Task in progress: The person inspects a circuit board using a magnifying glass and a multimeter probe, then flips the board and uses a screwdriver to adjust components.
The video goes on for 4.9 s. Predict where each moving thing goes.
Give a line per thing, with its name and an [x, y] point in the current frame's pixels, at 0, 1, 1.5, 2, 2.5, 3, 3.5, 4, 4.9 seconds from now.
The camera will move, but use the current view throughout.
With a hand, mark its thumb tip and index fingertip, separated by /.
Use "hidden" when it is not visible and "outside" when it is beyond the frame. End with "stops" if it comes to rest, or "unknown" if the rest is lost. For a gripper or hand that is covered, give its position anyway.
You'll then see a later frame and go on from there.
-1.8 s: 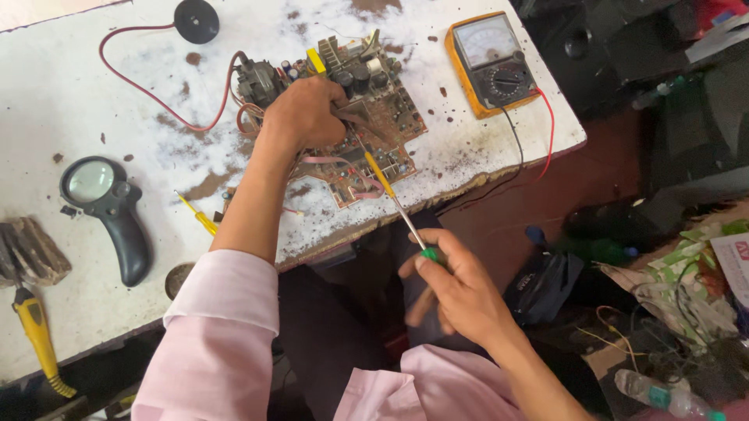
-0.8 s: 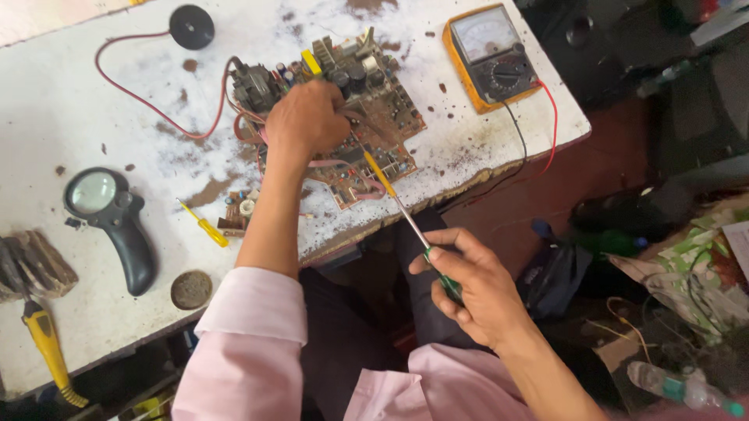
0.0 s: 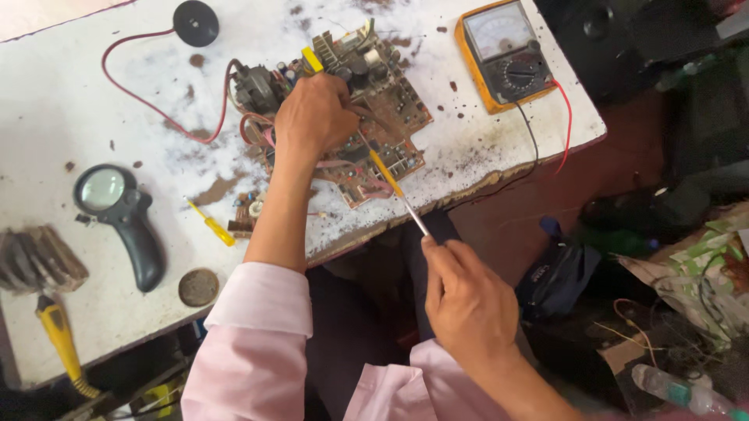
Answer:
long green-handled screwdriver with yellow sleeve: [407, 206] [415, 199] [412, 190] [421, 181] [415, 188] stops
left hand: [346, 114]/[344, 108] [325, 114]/[333, 96] [325, 112]/[335, 94] [345, 104]/[348, 84] [335, 106]/[340, 94] [324, 108]/[345, 82] [335, 119]/[356, 113] [327, 109]/[327, 109] [324, 104]/[326, 106]
right hand: [430, 263]/[428, 245] [445, 244]/[447, 233] [448, 246]/[450, 245] [468, 237]/[473, 232] [455, 240]/[465, 239] [456, 229]/[464, 224] [452, 233]/[458, 227] [454, 230]/[459, 219] [447, 234]/[457, 224]

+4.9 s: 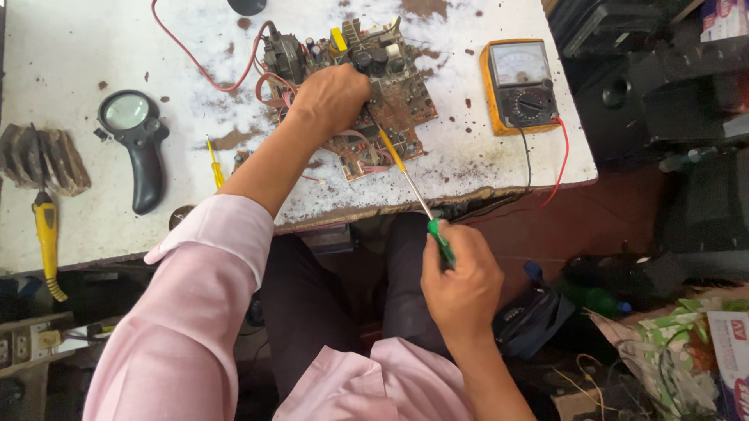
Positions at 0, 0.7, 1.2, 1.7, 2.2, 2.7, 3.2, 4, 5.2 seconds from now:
long green-handled screwdriver with yellow sleeve: [410, 181] [408, 184] [405, 182] [406, 184] [483, 191] [477, 201] [443, 201] [430, 206] [405, 183]
right hand: [431, 234]/[442, 227] [431, 236]/[444, 231] [430, 235]/[444, 225] [430, 241]/[434, 234] [510, 259]/[522, 245] [505, 262]/[516, 251] [479, 268]/[488, 255] [459, 266]/[466, 246] [429, 234]/[429, 213]

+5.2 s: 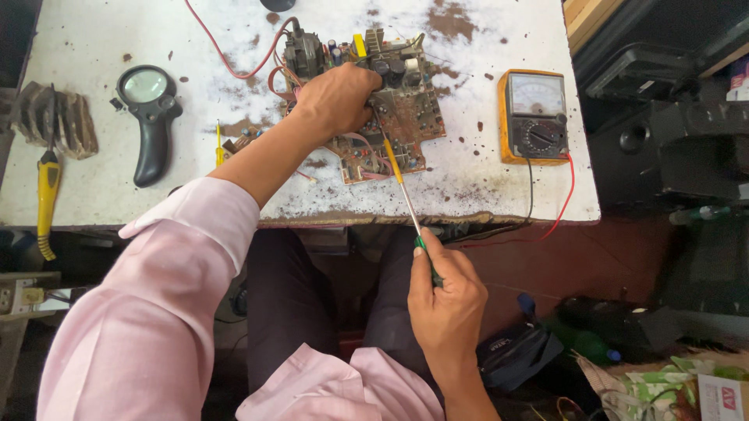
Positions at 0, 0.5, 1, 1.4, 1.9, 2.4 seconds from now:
left hand: [363, 111]/[371, 92] [361, 110]/[370, 92] [362, 113]/[372, 96] [362, 107]/[372, 96] [361, 105]/[384, 84] [361, 106]/[381, 86]
right hand: [421, 250]/[425, 229] [422, 250]/[430, 239] [425, 250]/[431, 242] [418, 247]/[421, 246] [431, 249]/[424, 250] [422, 250]/[427, 242]

